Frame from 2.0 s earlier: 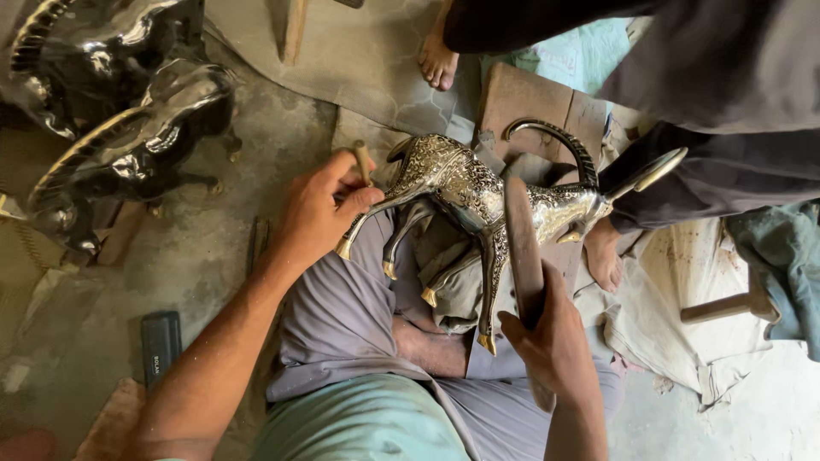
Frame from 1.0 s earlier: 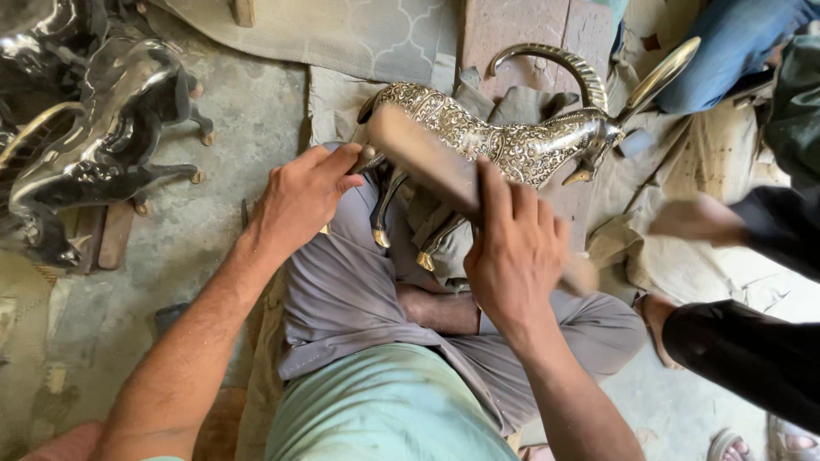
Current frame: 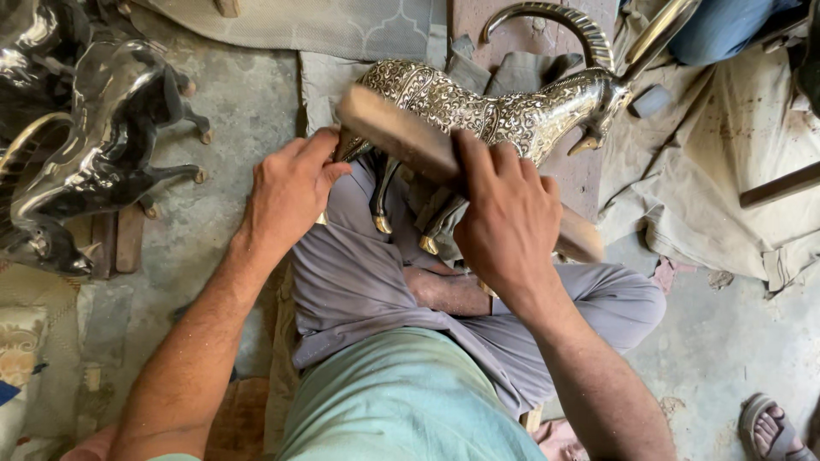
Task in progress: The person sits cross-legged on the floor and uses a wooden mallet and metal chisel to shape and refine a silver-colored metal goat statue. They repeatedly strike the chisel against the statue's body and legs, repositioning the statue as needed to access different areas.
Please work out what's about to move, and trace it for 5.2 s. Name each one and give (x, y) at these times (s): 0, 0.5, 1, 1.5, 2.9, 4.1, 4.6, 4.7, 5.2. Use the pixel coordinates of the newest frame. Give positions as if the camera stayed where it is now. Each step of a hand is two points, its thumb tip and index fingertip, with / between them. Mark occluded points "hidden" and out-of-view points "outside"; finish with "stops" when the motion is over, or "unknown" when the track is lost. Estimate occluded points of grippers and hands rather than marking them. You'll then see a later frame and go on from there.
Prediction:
wooden mallet stick: (470, 173) (466, 130) (474, 169) (432, 135) (624, 235) (626, 193) (626, 196) stops
small metal chisel: (343, 143) (336, 141) (333, 146) (325, 146) (374, 92) (508, 133) stops
left hand: (349, 166)/(331, 136) (345, 168)/(328, 136) (342, 169)/(323, 138) (338, 175)/(316, 146) (398, 123)/(382, 95) (510, 154)/(528, 114) (506, 156)/(532, 114) (506, 158)/(526, 122) (501, 152)/(528, 112)
right hand: (482, 198)/(467, 129) (478, 172)/(468, 105) (468, 175)/(457, 130) (453, 166)/(438, 112) (576, 264)/(603, 249) (635, 212)/(655, 171) (630, 215)/(650, 169) (623, 216)/(655, 166) (623, 211)/(660, 161)

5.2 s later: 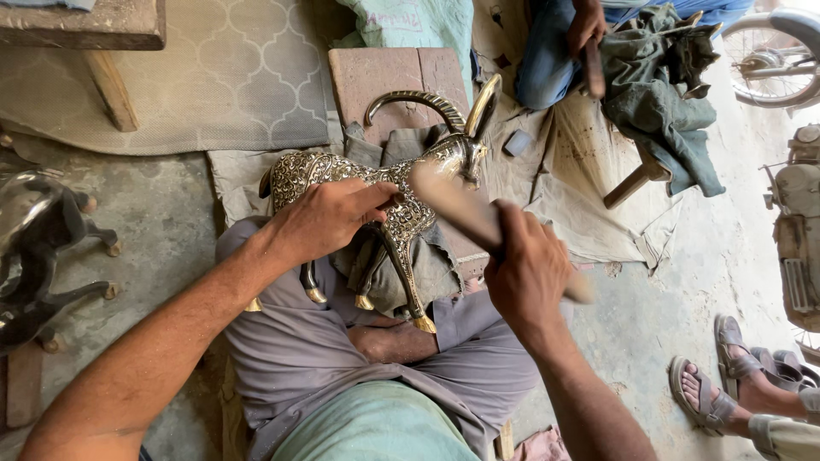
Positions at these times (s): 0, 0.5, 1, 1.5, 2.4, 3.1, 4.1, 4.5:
wooden mallet stick: (500, 232) (493, 230) (489, 224) (485, 218) (477, 213) (473, 203) (458, 192) (447, 194)
small metal chisel: (392, 200) (386, 198) (383, 197) (373, 195) (358, 195) (355, 193) (333, 181) (330, 179)
engraved silver goat statue: (378, 192) (377, 189) (373, 189) (365, 187) (355, 190) (351, 190) (346, 191) (344, 191)
left hand: (395, 215)/(407, 182) (390, 213)/(390, 188) (387, 211)/(392, 183) (385, 209)/(388, 181) (378, 205)/(380, 173) (363, 200)/(367, 174) (354, 191)/(357, 162) (348, 188)/(337, 174)
right hand: (499, 239)/(509, 199) (494, 237)/(500, 197) (490, 231)/(496, 193) (486, 226)/(489, 190) (482, 218)/(477, 186) (478, 206)/(475, 179) (455, 209)/(464, 171) (450, 214)/(455, 162)

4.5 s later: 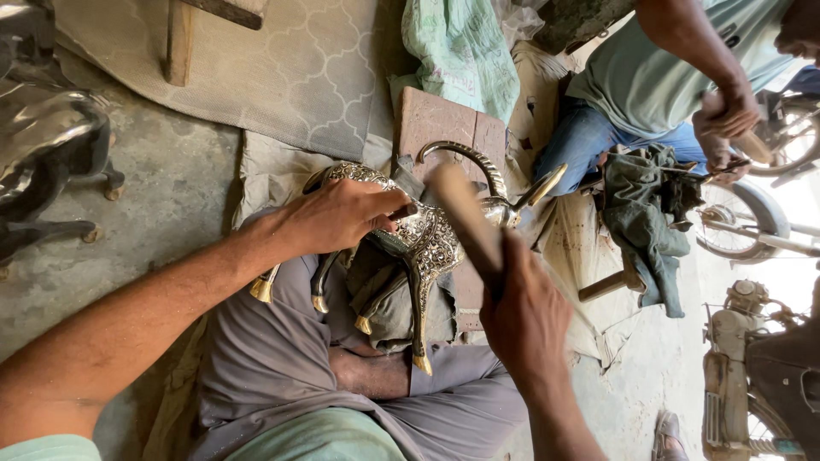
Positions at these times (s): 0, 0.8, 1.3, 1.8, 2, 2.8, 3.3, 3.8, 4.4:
wooden mallet stick: (493, 256) (494, 261) (488, 243) (487, 242) (484, 241) (473, 267) (473, 260) (483, 249) (466, 228)
small metal chisel: (404, 211) (388, 206) (385, 203) (379, 196) (377, 200) (387, 205) (389, 195) (386, 194) (375, 193)
engraved silver goat statue: (413, 225) (405, 226) (406, 226) (402, 225) (400, 225) (409, 226) (419, 232) (428, 235) (429, 241)
left hand: (420, 225)/(409, 208) (407, 220)/(416, 190) (405, 218)/(410, 188) (397, 210)/(395, 185) (395, 211)/(398, 186) (391, 215)/(394, 194) (401, 207)/(391, 183) (412, 203)/(402, 177) (409, 200)/(390, 175)
right hand: (489, 275)/(511, 231) (491, 256)/(498, 226) (489, 257)/(504, 216) (489, 248)/(495, 212) (487, 253)/(494, 214) (470, 277)/(490, 240) (469, 268)/(483, 236) (474, 242)/(485, 214) (469, 236)/(467, 203)

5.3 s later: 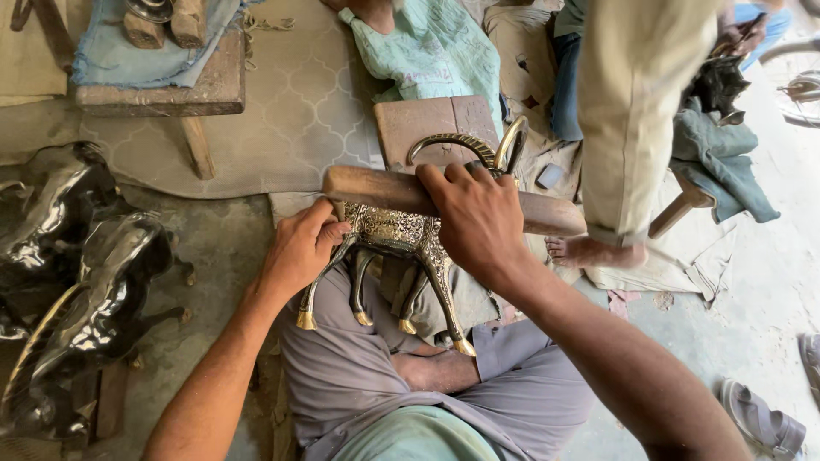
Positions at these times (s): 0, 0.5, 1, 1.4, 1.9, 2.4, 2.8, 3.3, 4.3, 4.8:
wooden mallet stick: (455, 200) (423, 191) (438, 201) (434, 201) (419, 192) (408, 190) (409, 193) (426, 200) (412, 200) (432, 213)
small metal chisel: (338, 213) (332, 215) (329, 221) (322, 220) (319, 219) (319, 221) (319, 221) (319, 225) (316, 228) (316, 233)
engraved silver goat statue: (410, 228) (404, 226) (401, 229) (397, 229) (394, 226) (396, 229) (397, 229) (398, 231) stops
left hand: (361, 206)/(349, 194) (360, 212)/(343, 210) (353, 212)/(335, 210) (347, 211)/(333, 207) (343, 212)/(332, 211) (342, 218)/(334, 215) (341, 222)/(334, 216) (343, 225)/(333, 222) (333, 228)/(329, 224) (330, 233)/(328, 228)
right hand: (447, 198)/(427, 174) (438, 205)/(427, 175) (428, 199)/(423, 183) (428, 199)/(420, 179) (413, 189)/(408, 171) (414, 187)/(408, 172) (415, 189)/(405, 169) (418, 192)/(408, 180) (424, 214)/(410, 189) (424, 217)/(410, 196)

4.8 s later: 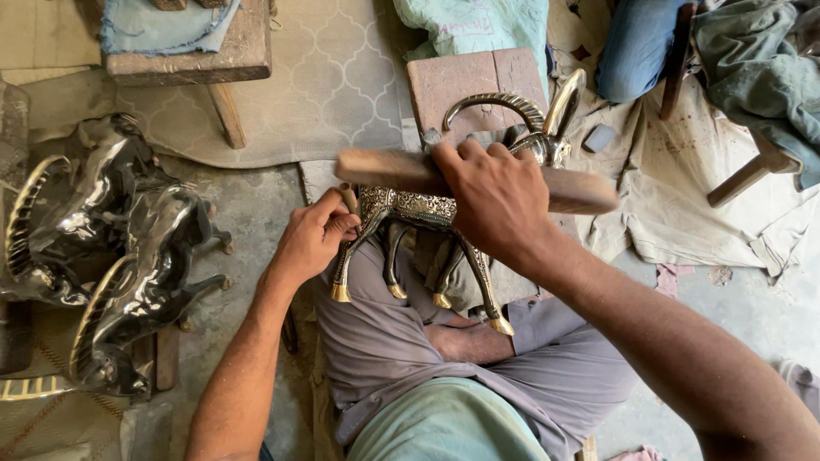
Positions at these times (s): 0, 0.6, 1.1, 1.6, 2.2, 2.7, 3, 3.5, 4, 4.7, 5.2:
wooden mallet stick: (474, 181) (463, 180) (438, 167) (476, 196) (449, 194) (452, 200) (441, 195) (441, 199) (415, 195) (392, 185) (461, 203)
small metal chisel: (351, 202) (347, 200) (343, 203) (347, 212) (342, 214) (334, 224) (330, 233) (325, 236) (323, 235) (319, 243) (292, 231)
engraved silver goat statue: (436, 205) (432, 202) (429, 198) (435, 199) (433, 193) (428, 195) (422, 195) stops
left hand: (366, 202)/(363, 197) (361, 206)/(356, 198) (358, 208)/(351, 201) (358, 214)/(346, 213) (355, 219)/(334, 218) (345, 226)/(330, 222) (341, 234)/(327, 230) (336, 237)/(326, 237) (334, 243)/(324, 242) (332, 254)/(323, 251) (311, 233)/(301, 226)
right hand: (465, 184)/(450, 162) (458, 182)/(444, 161) (454, 182)/(443, 163) (465, 194)/(449, 169) (447, 199)/(435, 167) (449, 206)/(425, 177) (440, 200)/(412, 172) (430, 206)/(408, 179) (426, 200)/(408, 179) (410, 194)/(391, 175) (460, 227)/(470, 196)

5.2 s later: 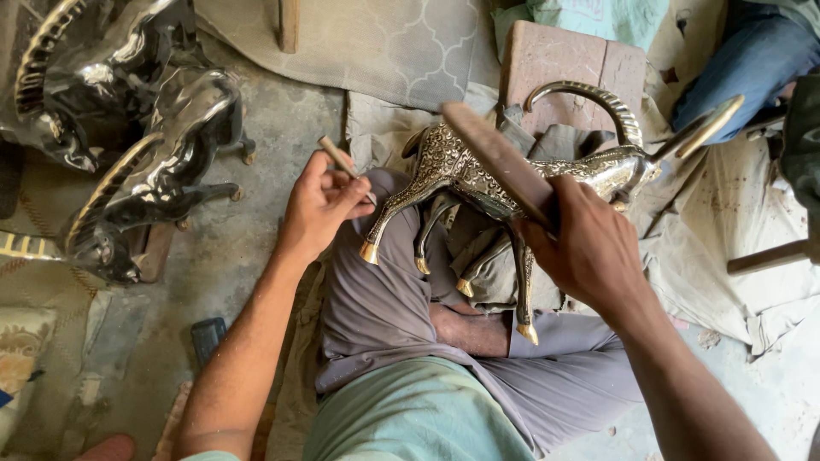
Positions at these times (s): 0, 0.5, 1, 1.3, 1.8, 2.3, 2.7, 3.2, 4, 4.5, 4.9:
wooden mallet stick: (538, 199) (495, 117) (504, 118) (512, 117) (517, 153) (503, 140) (513, 146) (505, 133) (521, 167) stops
small metal chisel: (346, 166) (383, 158) (385, 164) (379, 170) (381, 177) (382, 170) (383, 171) (383, 172) (382, 177) stops
left hand: (366, 176)/(355, 164) (405, 180)/(383, 164) (405, 183)/(386, 165) (400, 186)/(379, 174) (401, 187)/(379, 174) (401, 189)/(381, 176) (401, 192)/(381, 177) (400, 193)/(383, 176) (394, 199)/(375, 182) (394, 204)/(377, 180) (392, 206)/(375, 185)
right hand: (529, 224)/(550, 195) (526, 141)/(518, 107) (527, 149)/(514, 98) (528, 154)/(531, 92) (535, 157)/(499, 106) (534, 163)/(507, 114) (530, 155)/(507, 112) (532, 160)/(518, 125) (524, 166)/(519, 142) (523, 176)/(513, 146) (523, 169)/(517, 149)

